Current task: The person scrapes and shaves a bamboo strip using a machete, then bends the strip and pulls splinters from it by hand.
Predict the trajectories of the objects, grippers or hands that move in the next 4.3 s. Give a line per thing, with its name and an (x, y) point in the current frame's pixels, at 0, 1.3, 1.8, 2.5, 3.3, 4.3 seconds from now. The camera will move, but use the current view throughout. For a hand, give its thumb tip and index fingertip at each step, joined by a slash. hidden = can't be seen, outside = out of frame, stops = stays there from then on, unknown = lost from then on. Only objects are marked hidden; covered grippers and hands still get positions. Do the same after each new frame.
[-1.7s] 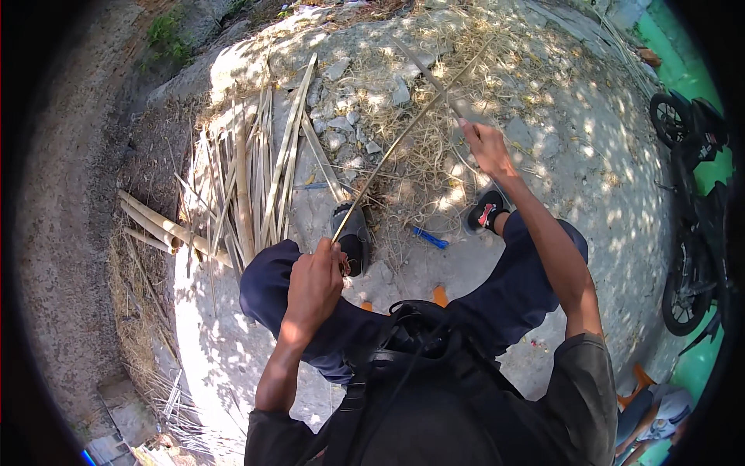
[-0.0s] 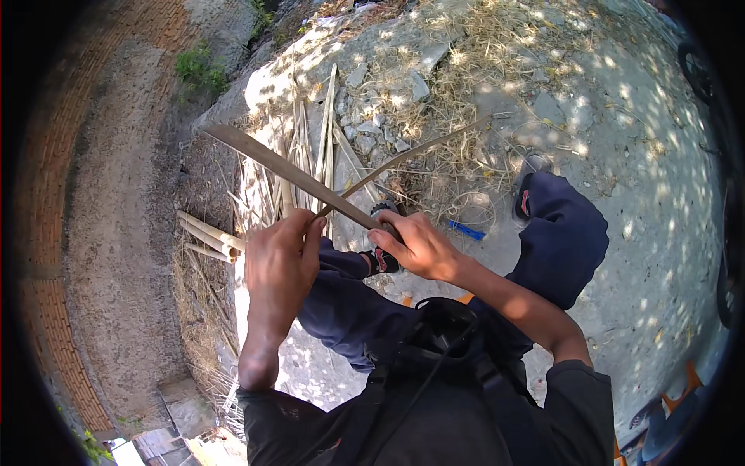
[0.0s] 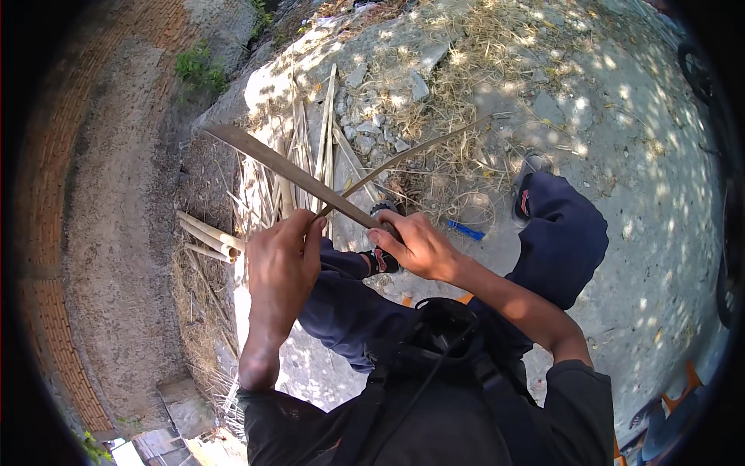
machete: (309, 184) (369, 149) (375, 136) (364, 108) (416, 131) (381, 128)
long thin bamboo strip: (372, 175) (341, 199) (355, 179) (349, 126) (357, 125) (334, 126)
left hand: (317, 219)/(309, 222) (305, 250)/(273, 202) (355, 192)/(327, 173) (216, 96)/(272, 135) (227, 90)/(275, 129) (221, 100)/(265, 135)
right hand: (371, 235)/(381, 232) (405, 189)/(417, 197) (411, 180)/(418, 188) (397, 164)/(404, 188) (432, 164)/(438, 188) (409, 170)/(410, 184)

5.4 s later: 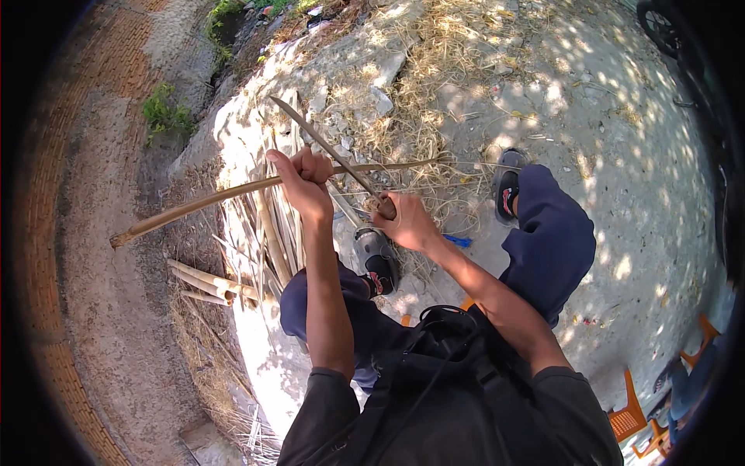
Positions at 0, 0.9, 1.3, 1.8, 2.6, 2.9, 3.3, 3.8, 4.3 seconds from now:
machete: (334, 155) (338, 156) (332, 160) (390, 165) (347, 176) (370, 181) (357, 177) (365, 174) (361, 179)
long thin bamboo strip: (291, 178) (292, 188) (288, 188) (287, 183) (275, 186) (281, 182) (279, 186) (280, 181) (285, 196)
left hand: (262, 155)/(299, 181) (257, 171)/(295, 194) (252, 170)/(290, 192) (250, 165)/(287, 188) (237, 163)/(273, 188) (245, 159)/(281, 186) (243, 163)/(278, 188) (293, 190)/(274, 156) (334, 169)/(333, 181)
right hand: (372, 213)/(389, 215) (379, 215)/(388, 213) (374, 213)/(383, 210) (408, 208)/(418, 210) (378, 232)/(385, 232) (393, 233)/(400, 231) (387, 228)/(395, 228) (392, 226)/(400, 223) (391, 233)/(397, 229)

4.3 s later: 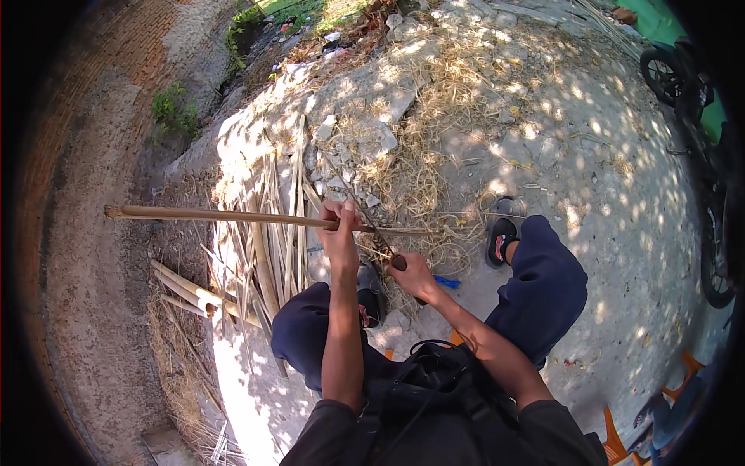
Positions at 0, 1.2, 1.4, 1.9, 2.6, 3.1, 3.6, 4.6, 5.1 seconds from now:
machete: (363, 213) (356, 208) (364, 210) (371, 215) (355, 215) (363, 214) (383, 219) (410, 241) (412, 233)
long thin bamboo strip: (291, 220) (299, 233) (301, 233) (307, 233) (301, 232) (305, 224) (309, 215) (320, 211) (323, 200)
left hand: (342, 201)/(340, 212) (318, 211)/(337, 233) (321, 210)/(338, 229) (320, 209)/(339, 234) (313, 210)/(331, 232) (313, 204)/(334, 226) (323, 195)/(338, 215) (326, 190)/(343, 215) (340, 182)/(353, 207)
right hand: (387, 269)/(392, 265) (384, 266)/(391, 262) (387, 263)/(394, 259) (394, 263)/(401, 261) (389, 266)/(396, 264) (394, 265)/(402, 264) (405, 267)/(414, 268) (423, 278)/(429, 277) (429, 279)/(436, 278)

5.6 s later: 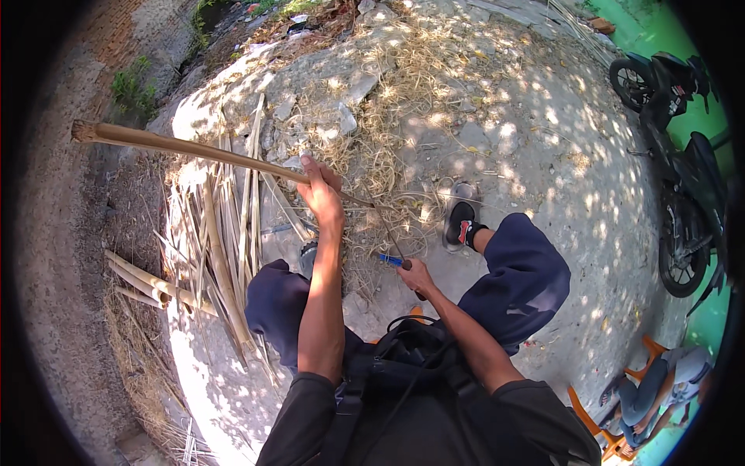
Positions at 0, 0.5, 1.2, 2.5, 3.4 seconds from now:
machete: (389, 233) (397, 234) (420, 236) (436, 61) (406, 58)
long thin bamboo strip: (285, 172) (285, 172) (300, 167) (313, 90) (358, 102)
left hand: (303, 156)/(318, 181) (306, 156)/(319, 180) (314, 148)/(326, 178) (324, 109)/(323, 118) (355, 143)/(380, 159)
right hand: (400, 268)/(402, 272) (408, 265)/(413, 268) (423, 271)/(425, 277) (407, 98)/(404, 99) (376, 102)/(369, 107)

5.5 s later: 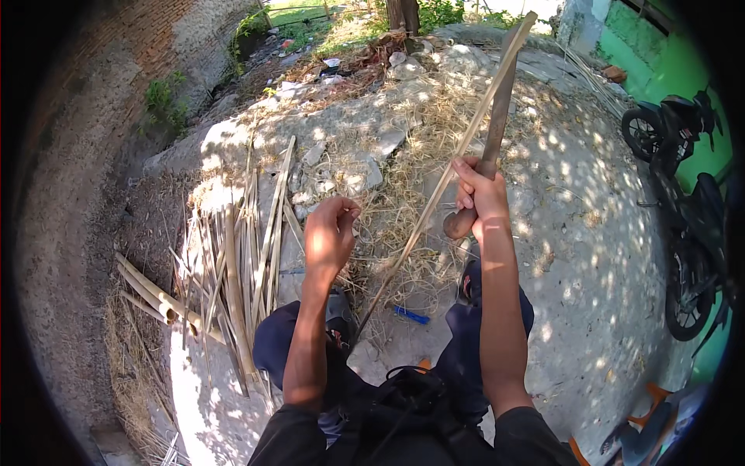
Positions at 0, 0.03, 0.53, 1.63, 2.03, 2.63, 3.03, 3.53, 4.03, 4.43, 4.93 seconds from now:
machete: (494, 137) (503, 138) (592, 164) (517, 124) (393, 153) (345, 176) (344, 178) (342, 172) (396, 146) (475, 143) (462, 154)
long thin bamboo strip: (446, 178) (454, 175) (521, 181) (378, 198) (382, 195) (388, 201) (390, 202) (388, 199) (372, 215) (380, 198) (270, 170)
left hand: (352, 212)/(352, 209) (345, 213)/(345, 210) (306, 207)/(303, 189) (367, 214)/(360, 216) (365, 216)/(362, 218) (364, 216)/(367, 239) (364, 215)/(365, 242) (368, 218)/(363, 231) (366, 219)/(359, 220) (374, 209)/(369, 207) (304, 177)/(311, 172)
right hand: (454, 161)/(455, 166) (462, 158)/(463, 163) (561, 159)/(557, 160) (507, 159)/(498, 185) (412, 199)/(420, 213) (385, 227)/(401, 228) (380, 229)/(401, 228) (384, 224)/(404, 216) (398, 204)/(417, 207) (427, 183)/(445, 187) (416, 196)/(439, 201)

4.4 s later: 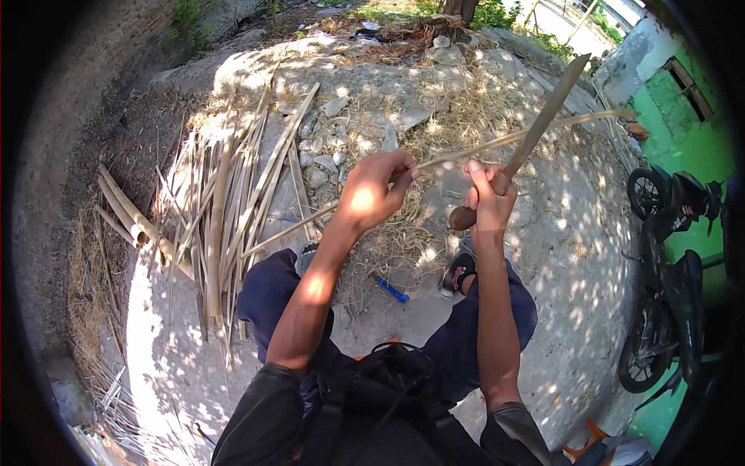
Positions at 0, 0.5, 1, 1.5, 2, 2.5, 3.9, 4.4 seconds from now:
machete: (526, 146) (517, 151) (503, 147) (481, 145) (467, 164) (514, 162) (355, 209) (373, 248)
long thin bamboo strip: (425, 165) (328, 99) (321, 101) (335, 81) (376, 93) (424, 140) (408, 211) (408, 257)
left hand: (416, 174)/(410, 170) (366, 118)/(373, 115) (370, 128)/(371, 133) (392, 138)/(393, 138) (388, 134)/(396, 151) (422, 150)/(407, 152) (387, 244)/(380, 249) (382, 284)/(373, 289)
right hand: (471, 165)/(485, 175) (465, 174)/(482, 186) (450, 174)/(467, 187) (432, 181)/(451, 191) (427, 186)/(439, 194) (517, 182)/(489, 200) (392, 245)/(405, 241) (393, 279)/(404, 284)

